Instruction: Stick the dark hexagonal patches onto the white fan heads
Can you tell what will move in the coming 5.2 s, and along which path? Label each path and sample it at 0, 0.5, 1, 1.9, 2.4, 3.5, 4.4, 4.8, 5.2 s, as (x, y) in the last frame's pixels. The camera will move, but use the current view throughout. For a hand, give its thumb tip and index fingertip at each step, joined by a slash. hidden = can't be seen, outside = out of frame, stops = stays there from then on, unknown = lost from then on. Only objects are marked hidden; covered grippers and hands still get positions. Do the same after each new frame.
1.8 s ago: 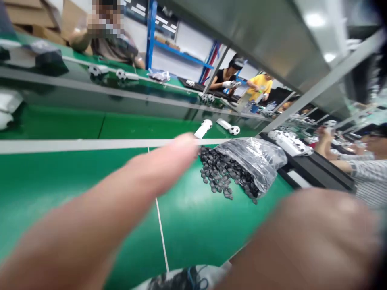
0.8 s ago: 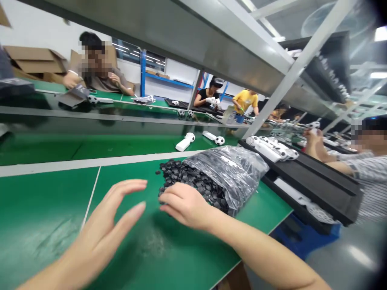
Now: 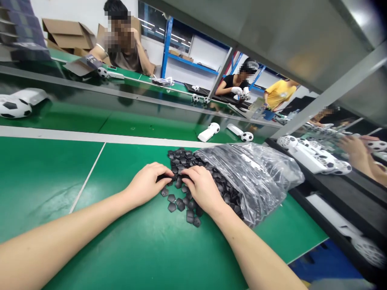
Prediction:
left hand: (170, 178)/(174, 179) (170, 172)/(172, 173) (166, 166)/(168, 164) (159, 184)/(165, 179) (150, 179)/(156, 181) (164, 196)/(166, 172) (153, 175)/(152, 173) (156, 194)/(151, 184) (156, 186)/(152, 186)
right hand: (184, 179)/(181, 173) (182, 180)/(176, 177) (180, 181)/(176, 182) (177, 186)/(172, 184) (178, 185)/(174, 183) (178, 185)/(176, 179) (177, 188)/(177, 182) (177, 186)/(178, 187) (179, 183)/(179, 185)

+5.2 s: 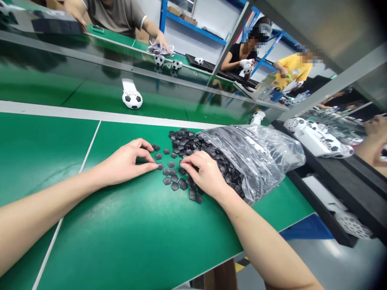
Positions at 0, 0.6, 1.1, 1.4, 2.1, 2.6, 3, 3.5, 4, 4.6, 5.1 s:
white handheld fan with soccer-ball head: hidden hidden hidden hidden (8, 60) (8, 60) (8, 60) (8, 60) (46, 66) (46, 106) (58, 178)
left hand: (159, 167)/(154, 167) (164, 177)/(170, 171) (167, 200)/(175, 188) (171, 200)/(174, 193) (155, 154)/(155, 155) (145, 148)/(150, 151) (148, 151)/(153, 148) (150, 152)/(148, 146) (65, 84)/(48, 65) (71, 122)/(53, 107) (110, 196)/(118, 160)
right hand: (182, 164)/(182, 166) (191, 158)/(190, 159) (177, 179)/(173, 177) (174, 181)/(172, 176) (187, 160)/(187, 159) (185, 161)/(186, 160) (183, 164)/(183, 161) (188, 161)/(184, 161) (189, 158)/(184, 159) (190, 155)/(188, 154) (150, 172)/(143, 175)

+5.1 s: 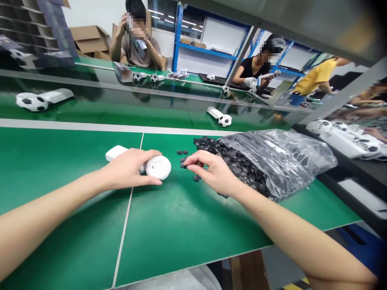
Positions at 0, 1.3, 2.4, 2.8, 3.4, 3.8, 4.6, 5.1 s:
white handheld fan with soccer-ball head: (144, 163) (150, 172) (149, 164) (149, 164) (145, 164) (147, 164) (151, 163) (154, 162)
dark polygonal patch: (183, 164) hidden (151, 175) (152, 175) (150, 176) (150, 176) hidden hidden
dark polygonal patch: hidden hidden hidden (174, 167) (163, 177) (162, 179) (155, 181) (152, 180)
left hand: (161, 183)/(161, 159) (170, 182)/(169, 162) (146, 172)/(166, 154) (163, 184)/(167, 155) (171, 184)/(167, 159) (169, 184)/(165, 164) (165, 189)/(166, 164) (163, 188)/(168, 163)
right hand: (189, 165)/(185, 167) (165, 182)/(167, 159) (187, 161)/(180, 157) (176, 168)/(175, 169) (166, 177)/(167, 175) (163, 181)/(164, 161) (182, 156)/(179, 145) (190, 158)/(184, 155)

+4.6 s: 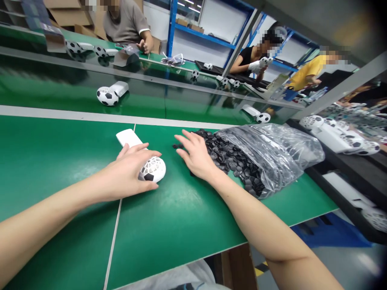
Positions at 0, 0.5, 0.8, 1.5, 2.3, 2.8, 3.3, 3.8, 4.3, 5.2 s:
white handheld fan with soccer-ball head: (144, 158) (148, 157) (155, 158) (155, 157) (155, 155) (155, 157) (153, 157) (160, 157) (163, 156) (164, 162)
dark polygonal patch: (149, 176) (145, 176) (145, 178) (146, 178) (145, 177) (145, 176) (136, 174) hidden hidden hidden
dark polygonal patch: hidden hidden hidden (160, 178) (162, 175) (160, 176) (150, 179) (139, 172) (144, 172) (143, 177)
dark polygonal patch: hidden hidden hidden hidden hidden hidden hidden hidden (171, 163) (158, 176)
left hand: (160, 185)/(161, 158) (158, 184)/(163, 157) (155, 186)/(166, 162) (169, 190)/(167, 163) (166, 178)/(165, 159) (166, 185)/(165, 160) (156, 186)/(161, 158) (153, 176)/(157, 158) (160, 175)/(160, 157) (156, 180)/(164, 166)
right hand: (178, 150)/(175, 138) (186, 152)/(180, 149) (183, 153)/(178, 152) (164, 177)/(163, 176) (160, 178)/(168, 162) (184, 150)/(181, 144) (192, 152)/(186, 147) (177, 160)/(171, 155) (172, 165)/(167, 162) (162, 174)/(159, 177)

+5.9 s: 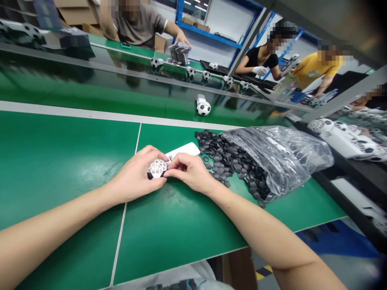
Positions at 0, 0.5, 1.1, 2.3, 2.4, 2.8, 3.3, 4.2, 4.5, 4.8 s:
white handheld fan with soccer-ball head: (170, 160) (157, 157) (155, 148) (164, 152) stops
left hand: (164, 177)/(168, 163) (149, 143)/(151, 146) (142, 133)/(144, 135) (161, 159)/(154, 133) (162, 161)/(162, 145) (160, 163)/(160, 153) (152, 158)/(160, 163) stops
right hand: (163, 173)/(170, 172) (176, 166)/(178, 146) (171, 169)/(175, 146) (166, 181)/(170, 161) (165, 180)/(169, 162) (171, 172)/(172, 163) (170, 173)/(171, 167) stops

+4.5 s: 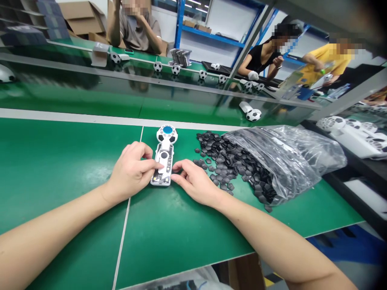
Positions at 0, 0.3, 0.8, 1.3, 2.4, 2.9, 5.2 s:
white handheld fan with round head: hidden (13, 75) (13, 75) (13, 75) (13, 75) (13, 75) (87, 91)
left hand: (154, 163)/(161, 168) (154, 163)/(162, 168) (155, 162)/(162, 167) (153, 162)/(160, 164) (155, 164)/(162, 167) (155, 164)/(162, 168) (83, 102)/(72, 97)

